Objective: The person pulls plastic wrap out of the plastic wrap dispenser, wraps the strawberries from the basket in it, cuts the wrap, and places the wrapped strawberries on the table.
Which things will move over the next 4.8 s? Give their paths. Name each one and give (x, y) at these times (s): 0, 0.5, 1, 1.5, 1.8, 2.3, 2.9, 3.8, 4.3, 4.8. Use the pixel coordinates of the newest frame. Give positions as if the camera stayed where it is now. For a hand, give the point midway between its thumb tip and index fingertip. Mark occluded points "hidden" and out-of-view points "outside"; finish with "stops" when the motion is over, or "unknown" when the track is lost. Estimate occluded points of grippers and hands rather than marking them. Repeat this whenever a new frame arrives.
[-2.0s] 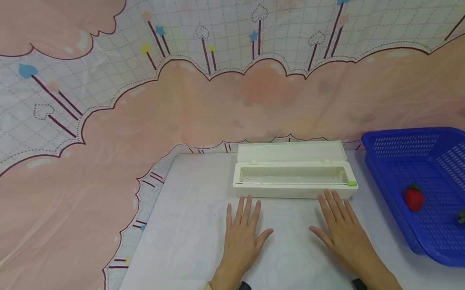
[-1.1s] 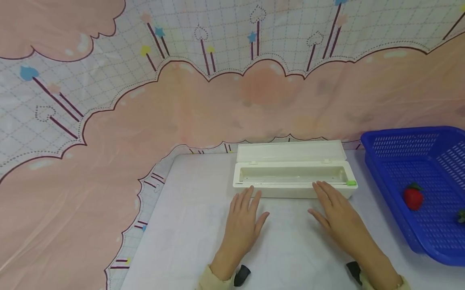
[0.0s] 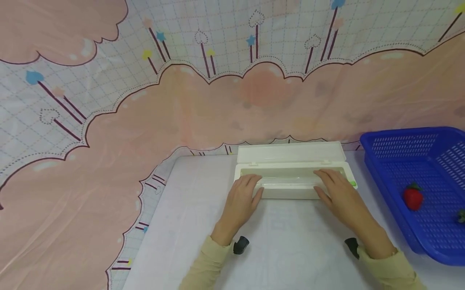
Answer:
left hand: (257, 182) (257, 179) (257, 179) (257, 182) (257, 183) (258, 182) (262, 174) (251, 174) (247, 174) (244, 174)
right hand: (310, 180) (308, 178) (308, 178) (309, 182) (308, 183) (310, 180) (310, 176) (313, 177) (319, 176) (321, 177)

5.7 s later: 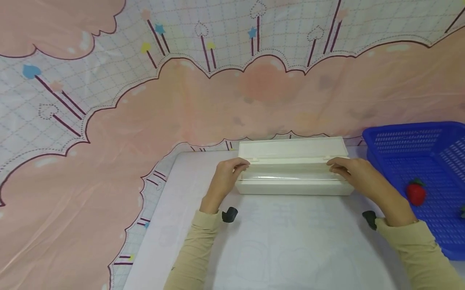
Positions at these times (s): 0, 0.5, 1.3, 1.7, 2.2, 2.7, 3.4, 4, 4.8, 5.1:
clear plastic wrap: (291, 170) (291, 169) (292, 165) (293, 164) (293, 161) (293, 160) (294, 159) (295, 156) (297, 154) (297, 152)
left hand: (243, 166) (241, 164) (239, 160) (238, 158) (238, 154) (237, 152) (236, 149) (235, 147) (231, 141) (229, 138)
right hand: (325, 167) (329, 167) (333, 160) (335, 157) (339, 154) (341, 151) (345, 149) (350, 146) (358, 137) (359, 134)

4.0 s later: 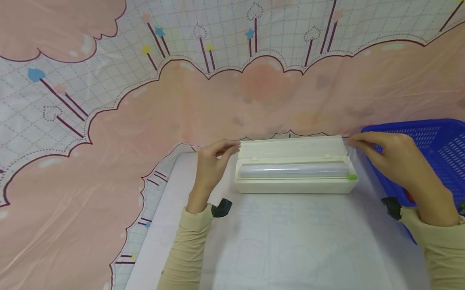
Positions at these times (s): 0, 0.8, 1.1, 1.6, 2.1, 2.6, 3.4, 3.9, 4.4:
clear plastic wrap: (294, 155) (295, 152) (296, 150) (295, 148) (295, 146) (296, 145) (297, 148) (297, 151) (295, 159)
left hand: (234, 146) (230, 140) (228, 138) (225, 136) (222, 133) (219, 132) (218, 132) (218, 138) (216, 146)
right hand: (347, 145) (355, 135) (356, 132) (361, 125) (366, 119) (371, 115) (374, 118) (372, 126) (365, 139)

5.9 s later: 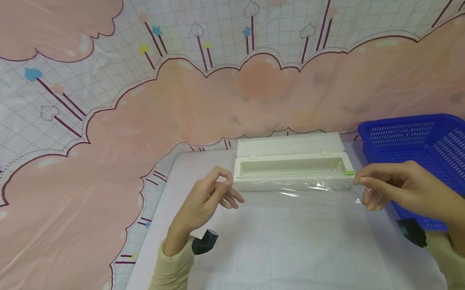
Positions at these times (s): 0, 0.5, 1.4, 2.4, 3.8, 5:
clear plastic wrap: (294, 186) (295, 201) (295, 213) (296, 217) (294, 222) (295, 230)
left hand: (227, 184) (233, 200) (240, 218) (246, 227) (245, 246) (246, 262)
right hand: (354, 185) (345, 207) (336, 225) (330, 234) (340, 255) (338, 258)

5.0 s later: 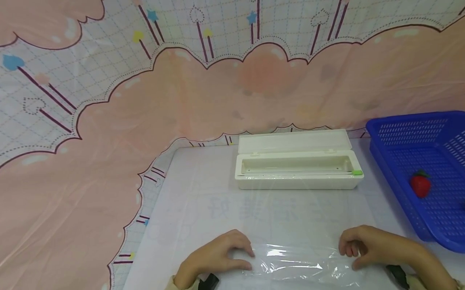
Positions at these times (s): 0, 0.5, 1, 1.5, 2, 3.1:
right hand: (344, 262) (342, 260) (340, 259) (342, 249) (349, 227) (388, 186)

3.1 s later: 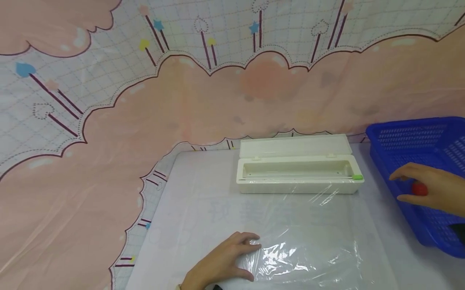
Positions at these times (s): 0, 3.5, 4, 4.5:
red strawberry: (419, 188) hidden hidden (428, 167)

